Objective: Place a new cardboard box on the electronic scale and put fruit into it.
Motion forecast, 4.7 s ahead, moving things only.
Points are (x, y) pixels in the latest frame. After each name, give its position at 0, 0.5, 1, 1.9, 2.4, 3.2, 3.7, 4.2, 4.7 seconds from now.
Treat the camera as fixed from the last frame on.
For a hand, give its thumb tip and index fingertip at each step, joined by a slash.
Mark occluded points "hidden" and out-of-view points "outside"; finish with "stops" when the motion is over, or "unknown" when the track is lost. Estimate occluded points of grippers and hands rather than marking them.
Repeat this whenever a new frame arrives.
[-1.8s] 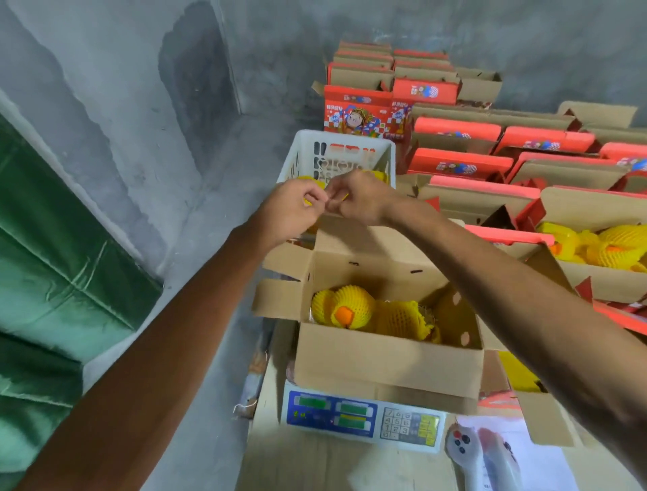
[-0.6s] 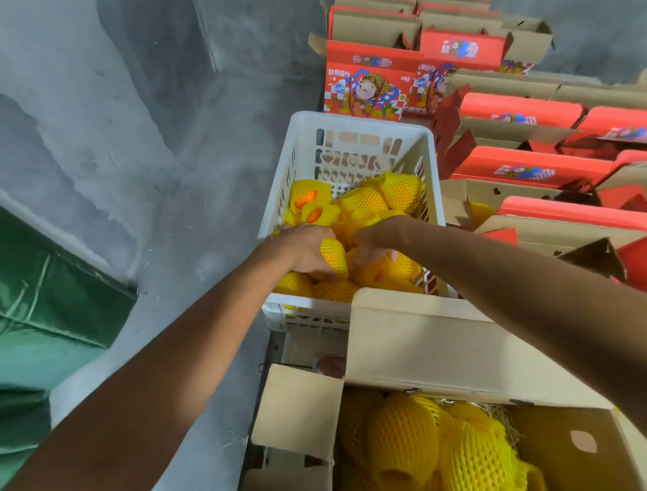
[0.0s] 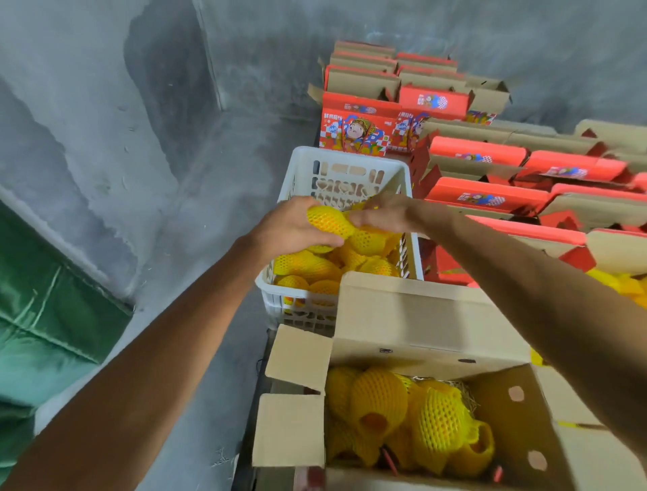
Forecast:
orange fruit in yellow foam net: (329, 223) (419, 298) (411, 372) (394, 392) (417, 404) (419, 418) stops
orange fruit in yellow foam net: (372, 239) (485, 314) (484, 393) stops
left hand: (346, 243)/(329, 213) (486, 327)/(454, 295) (483, 445)/(401, 362) (449, 488)/(391, 386) outside/(433, 414) (446, 447)/(430, 389) (437, 431)/(427, 393) (372, 363)/(373, 344) (310, 261)/(306, 245)
right hand: (348, 215)/(360, 211) (524, 299)/(497, 319) (497, 435)/(524, 386) (448, 408)/(446, 414) (420, 451)/(416, 407) (447, 405)/(444, 405) (438, 399)/(427, 400) (388, 340)/(381, 346) (373, 248)/(374, 239)

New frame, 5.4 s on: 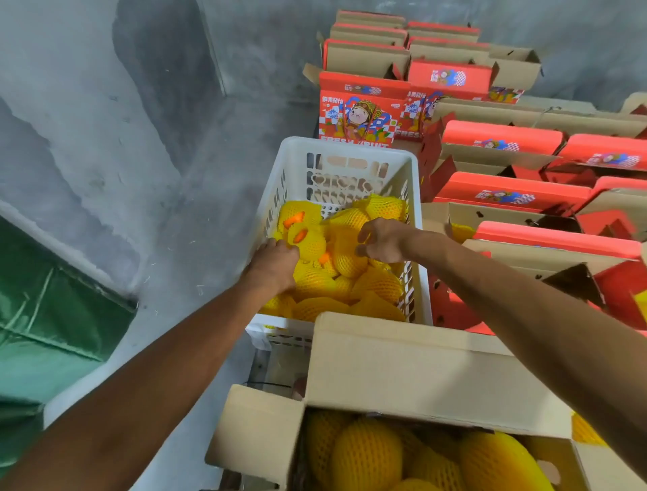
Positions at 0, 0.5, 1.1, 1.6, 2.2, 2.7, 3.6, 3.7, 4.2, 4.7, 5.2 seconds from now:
orange fruit in yellow foam net: (303, 278) (301, 265) (300, 254) (270, 276) (372, 480) outside outside outside outside (380, 484) outside
orange fruit in yellow foam net: (349, 254) (344, 254) (341, 252) (348, 279) outside outside outside outside (467, 470) outside outside
left hand: (287, 276)/(290, 254) (319, 277)/(297, 245) (314, 267)/(294, 234) (300, 309)/(269, 239) outside/(376, 439) outside outside/(374, 490) outside/(372, 482) outside/(364, 461) outside/(356, 452) outside/(345, 468)
right hand: (353, 248)/(359, 237) (361, 262)/(330, 233) (336, 265)/(340, 232) (331, 282)/(348, 251) outside/(529, 487) outside/(556, 472) outside/(536, 478) outside/(530, 469) (435, 472)/(509, 439) outside/(546, 483) outside

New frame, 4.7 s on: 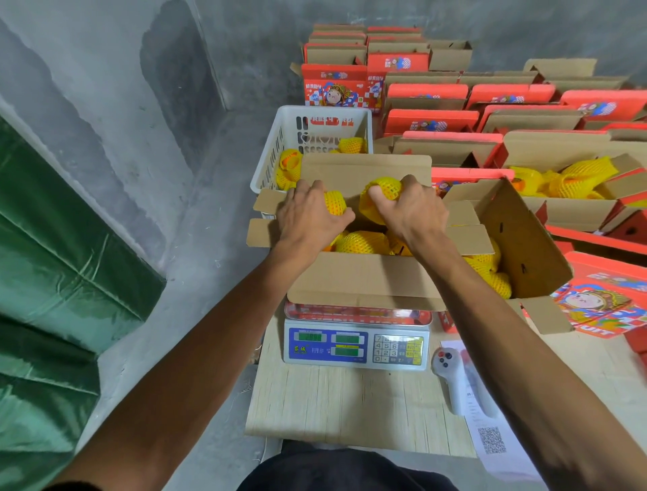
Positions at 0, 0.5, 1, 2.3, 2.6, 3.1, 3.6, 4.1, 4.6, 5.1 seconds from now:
red cardboard fruit box: (364, 253) (364, 253) (364, 253) (364, 253) (361, 251) (362, 257) (367, 253) (365, 260) (418, 314) outside
orange fruit in yellow foam net: (333, 206) (326, 224) (320, 241) stops
orange fruit in yellow foam net: (381, 200) (380, 203) (369, 203) (335, 142) (335, 145) hidden hidden hidden hidden hidden
left hand: (351, 208)/(320, 188) (345, 205)/(316, 196) (341, 207)/(321, 196) (303, 166)/(285, 173) (291, 169)/(287, 181) (277, 256)/(288, 252) (290, 269)/(306, 263) (333, 268)/(326, 260) (385, 301)/(360, 284) outside/(606, 463)
right hand: (378, 184)/(403, 194) (375, 187)/(400, 198) (365, 186)/(388, 199) (324, 153)/(339, 143) (331, 161)/(353, 152) (354, 168)/(361, 163) (379, 211)/(370, 194) (393, 195)/(387, 189) (498, 251)/(487, 234) outside

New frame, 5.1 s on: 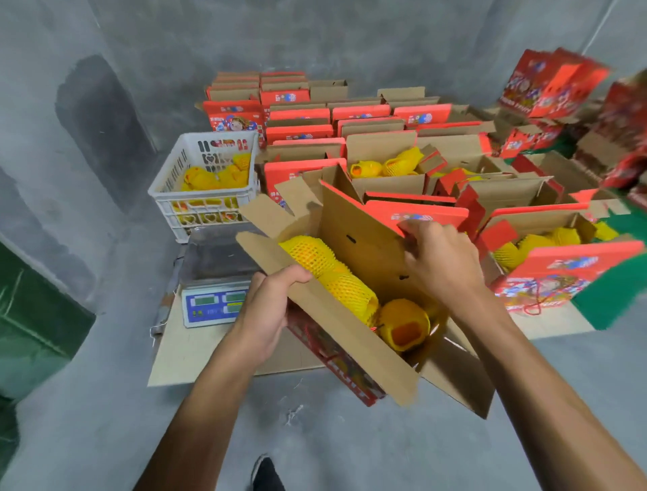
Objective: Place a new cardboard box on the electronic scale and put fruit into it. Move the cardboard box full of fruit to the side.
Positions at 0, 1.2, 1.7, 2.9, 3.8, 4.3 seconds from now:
red cardboard fruit box: (359, 299) (435, 281) (443, 269) (417, 264) stops
red cardboard fruit box: (414, 218) (414, 218) (404, 222) (405, 182) (268, 178) (229, 219)
left hand: (312, 275)/(303, 270) (403, 247)/(400, 251) (418, 204)/(415, 208) (415, 156)/(416, 156) (257, 135)/(260, 133) (209, 187)/(213, 185)
right hand: (408, 245)/(398, 229) (471, 251)/(472, 254) (445, 191)/(436, 189) (446, 134)/(443, 136) (287, 112)/(280, 107) (235, 160)/(230, 158)

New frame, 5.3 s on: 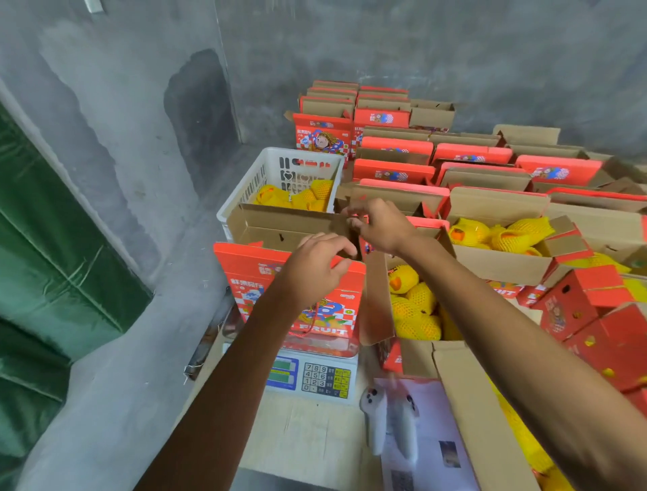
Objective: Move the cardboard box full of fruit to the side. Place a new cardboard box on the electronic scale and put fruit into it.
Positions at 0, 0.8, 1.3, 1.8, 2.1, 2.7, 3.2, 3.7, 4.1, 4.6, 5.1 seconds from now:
red cardboard fruit box: (516, 430) (516, 430) (553, 451) (564, 449) (561, 420) (501, 315) (484, 314) (495, 318) (491, 313) stops
left hand: (346, 260)/(350, 254) (499, 387)/(495, 373) (491, 421)/(494, 395) (542, 409)/(529, 373) (530, 370)/(523, 332) (485, 278)/(471, 255) (471, 272)/(463, 254) (491, 284)/(486, 267) (460, 318)/(451, 301) (298, 278)/(309, 267) (286, 276)/(278, 257)
right hand: (354, 221)/(346, 215) (548, 353)/(535, 333) (556, 366)/(562, 353) (596, 388)/(594, 380) (600, 358)/(595, 357) (532, 272)/(525, 275) (524, 274)/(518, 281) (508, 285)/(507, 272) (467, 303)/(459, 288) (329, 287)/(323, 275) (290, 281)/(304, 270)

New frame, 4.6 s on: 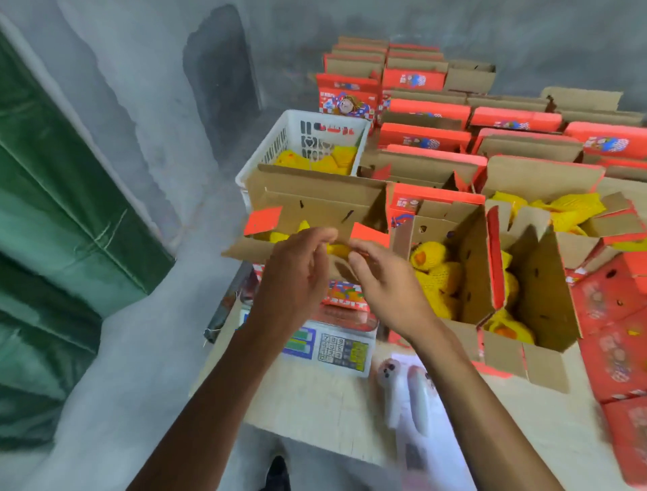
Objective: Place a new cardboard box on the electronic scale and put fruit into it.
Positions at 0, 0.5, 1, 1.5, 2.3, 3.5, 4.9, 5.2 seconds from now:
red cardboard fruit box: (315, 248) (315, 243) (311, 253) (304, 250) stops
orange fruit in yellow foam net: hidden hidden (300, 236) (300, 236) (305, 232) (304, 216) (291, 236) (291, 236)
left hand: (322, 244)/(334, 234) (307, 244)/(299, 224) (279, 227)/(261, 202) (257, 220)/(258, 207) (293, 235)/(294, 219) (317, 210)/(308, 213) (289, 223)/(295, 215) (281, 217)/(288, 211)
right hand: (354, 256)/(348, 244) (311, 249)/(326, 238) (365, 241)/(385, 227) (333, 241)/(340, 234) (296, 224)/(324, 237) (334, 208)/(331, 224) (301, 224)/(314, 220) (297, 200)/(299, 215)

